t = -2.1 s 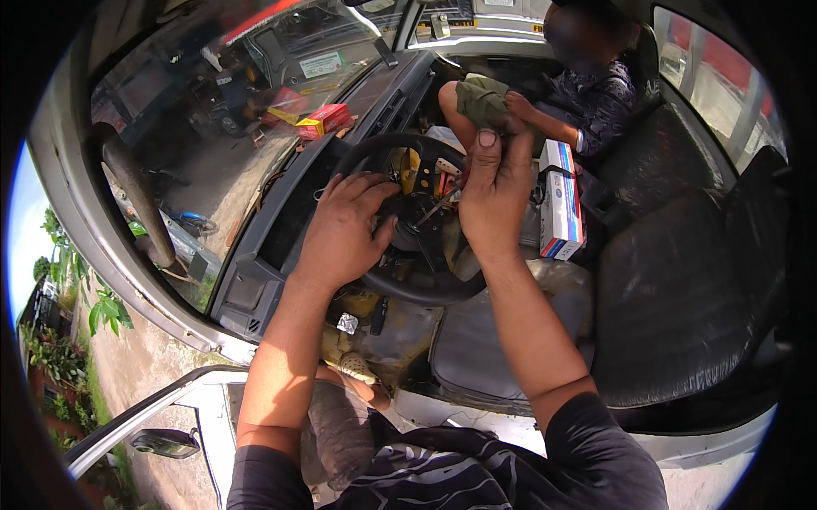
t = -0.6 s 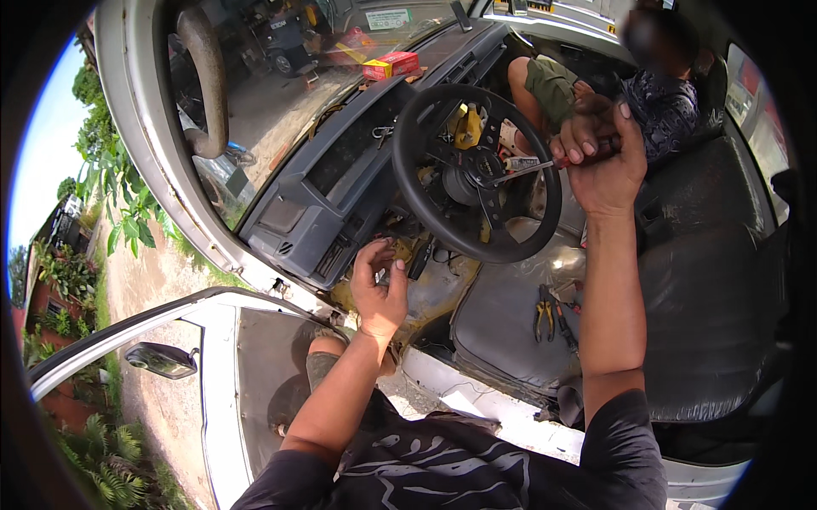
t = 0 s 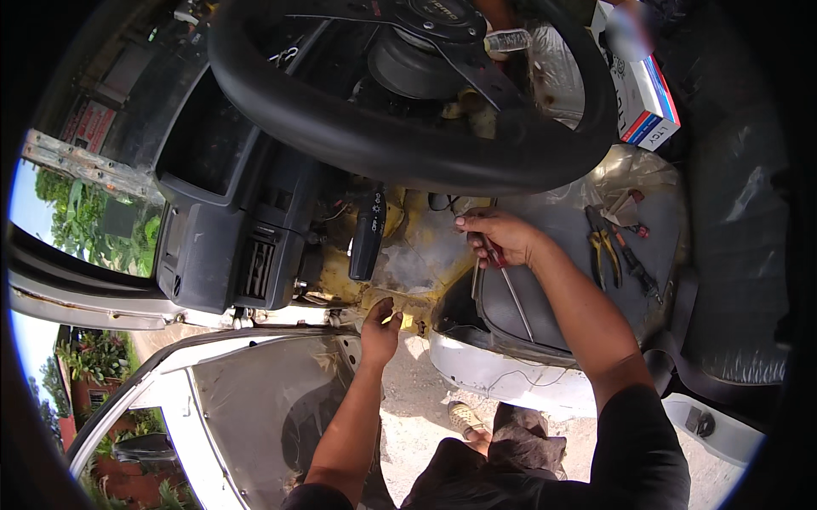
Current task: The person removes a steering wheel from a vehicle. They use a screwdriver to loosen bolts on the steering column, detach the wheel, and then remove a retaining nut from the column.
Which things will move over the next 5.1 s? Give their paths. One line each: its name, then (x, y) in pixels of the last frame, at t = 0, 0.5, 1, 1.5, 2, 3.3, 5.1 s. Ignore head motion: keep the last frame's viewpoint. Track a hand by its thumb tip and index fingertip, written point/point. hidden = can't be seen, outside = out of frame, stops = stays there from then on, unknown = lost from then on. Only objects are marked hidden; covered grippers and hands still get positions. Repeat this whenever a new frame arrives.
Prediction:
red-handled screwdriver: (503, 270) (522, 266) stops
left hand: (398, 313)/(389, 299) (319, 201)/(333, 193) (331, 216)/(331, 211) (330, 214)/(335, 206) (312, 208)/(319, 203) (320, 205)/(325, 202) (326, 223)/(326, 219)

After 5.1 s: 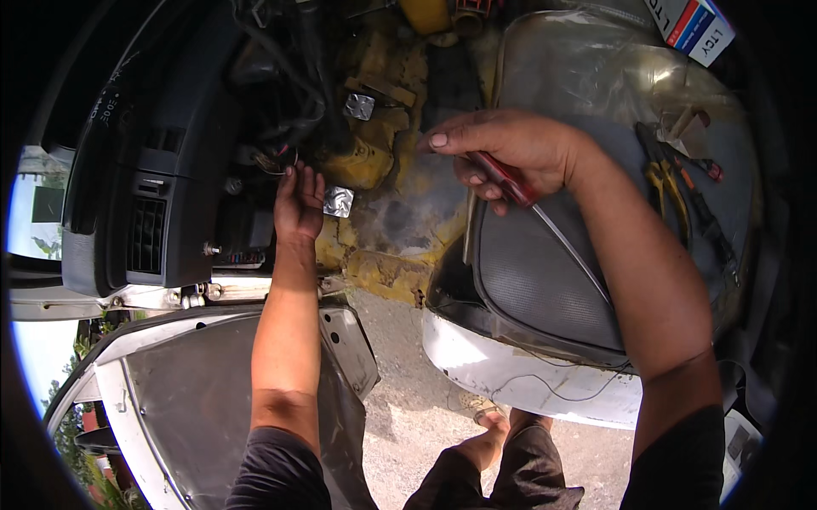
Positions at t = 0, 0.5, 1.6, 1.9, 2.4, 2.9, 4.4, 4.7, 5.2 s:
left hand: (287, 169)/(289, 164) (280, 172)/(284, 166) (271, 160)/(279, 149) (258, 158)/(265, 144) (301, 193)/(305, 184) (385, 386)/(373, 362) unknown
right hand: (428, 143)/(443, 163) (439, 132)/(429, 150) (437, 131)/(432, 149) (439, 128)/(430, 150) (442, 136)/(439, 150) (605, 203)/(642, 155) (678, 237)/(679, 196) (677, 235)/(678, 199) (602, 109)/(574, 48)

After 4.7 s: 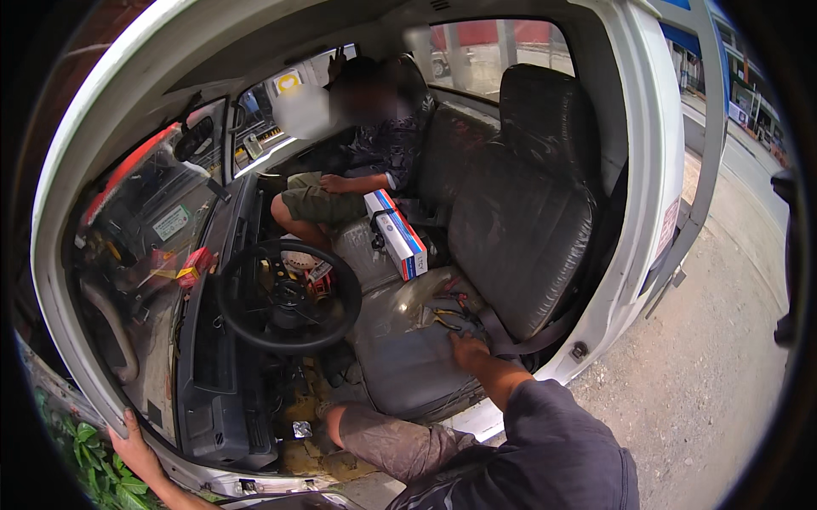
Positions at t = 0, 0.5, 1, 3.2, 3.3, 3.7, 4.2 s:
red-handled screwdriver: hidden hidden hidden hidden (326, 171) (269, 213) (261, 217)
left hand: (122, 406)/(115, 407) (148, 404)/(120, 404) (146, 408)/(119, 407) (326, 216)/(295, 180) (294, 221)/(253, 198) (283, 310)/(272, 299) (282, 308)/(276, 300)
right hand: (460, 347)/(453, 334) (386, 342)/(371, 322) (339, 353)/(327, 354) unknown

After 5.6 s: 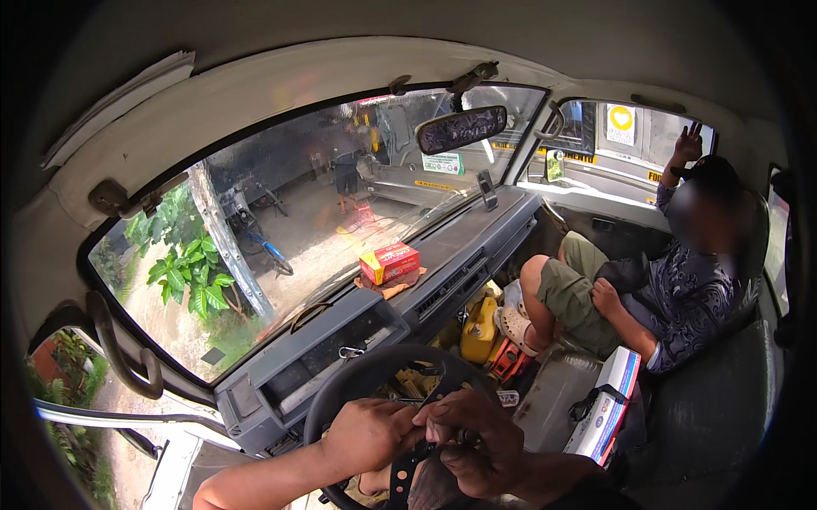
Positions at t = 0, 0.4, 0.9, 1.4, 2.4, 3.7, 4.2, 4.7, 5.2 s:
red-handled screwdriver: (440, 427) (452, 449) (449, 454) (454, 450) (440, 453) (477, 440) (439, 449) (442, 442) (432, 438)
small steering wheel screw: hidden hidden hidden hidden hidden (250, 405) (243, 384) hidden hidden
left hand: (419, 434)/(419, 419) (403, 444)/(404, 433) (400, 440)/(403, 429) (395, 439)/(402, 423) (406, 429)/(411, 418) (255, 409)/(247, 406) (248, 393)/(241, 387) (314, 431)/(298, 395) (346, 432)/(332, 394)
right hand: (432, 462)/(426, 416) (411, 486)/(428, 416) (401, 473)/(418, 433) (397, 481)/(439, 414) (491, 471)/(494, 414) (542, 451)/(522, 432) (485, 475)/(472, 456) (482, 492)/(478, 480) (483, 474)/(458, 460)

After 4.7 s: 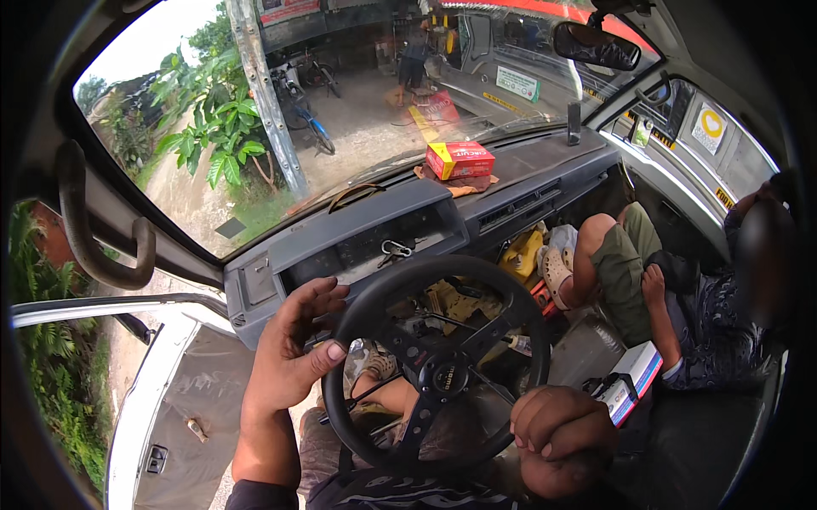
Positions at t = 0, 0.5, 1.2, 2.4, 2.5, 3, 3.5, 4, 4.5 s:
red-handled screwdriver: (516, 404) (534, 413) (547, 422) (530, 436) (524, 429) (530, 435) (534, 406) (530, 430) (526, 425)
left hand: (341, 343)/(328, 290) (377, 349)/(374, 298) (475, 387)/(477, 377) (452, 388)/(452, 380) (442, 382)/(443, 373) (453, 382)/(469, 368) (463, 372)/(470, 365) (462, 373)/(469, 365) (470, 363)/(476, 355)
right hand: (551, 484)/(537, 460) (586, 475)/(557, 448) (525, 480)/(544, 400) (461, 449)/(537, 391) (463, 440)/(533, 389) (460, 441)/(536, 404) (512, 426)/(553, 377) outside/(562, 451) (609, 476)/(595, 439)

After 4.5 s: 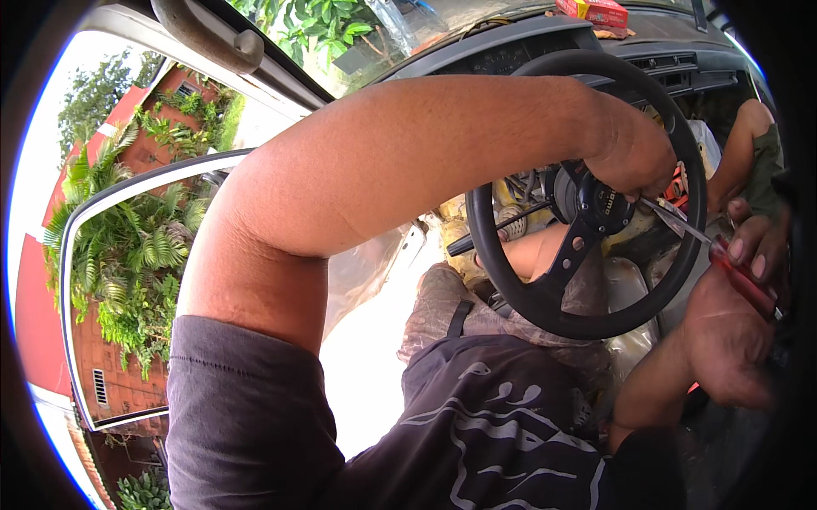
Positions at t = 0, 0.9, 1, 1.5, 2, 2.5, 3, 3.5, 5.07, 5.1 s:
red-handled screwdriver: (715, 247) (740, 305) (759, 309) (686, 219) (685, 239) (773, 246) (745, 241) (703, 213) (694, 219) (696, 217)
small steering wheel screw: hidden (624, 195) (616, 183) (565, 117) (493, 52) (379, 100) hidden hidden hidden hidden
left hand: (627, 199)/(632, 193) (613, 191)/(621, 183) (618, 193)/(623, 181) (632, 194)/(634, 176) (487, 53)/(486, 43) (378, 104)/(374, 96) (418, 115)/(412, 99) (563, 224)/(573, 202) (565, 237)/(570, 212) (565, 237)/(571, 212)

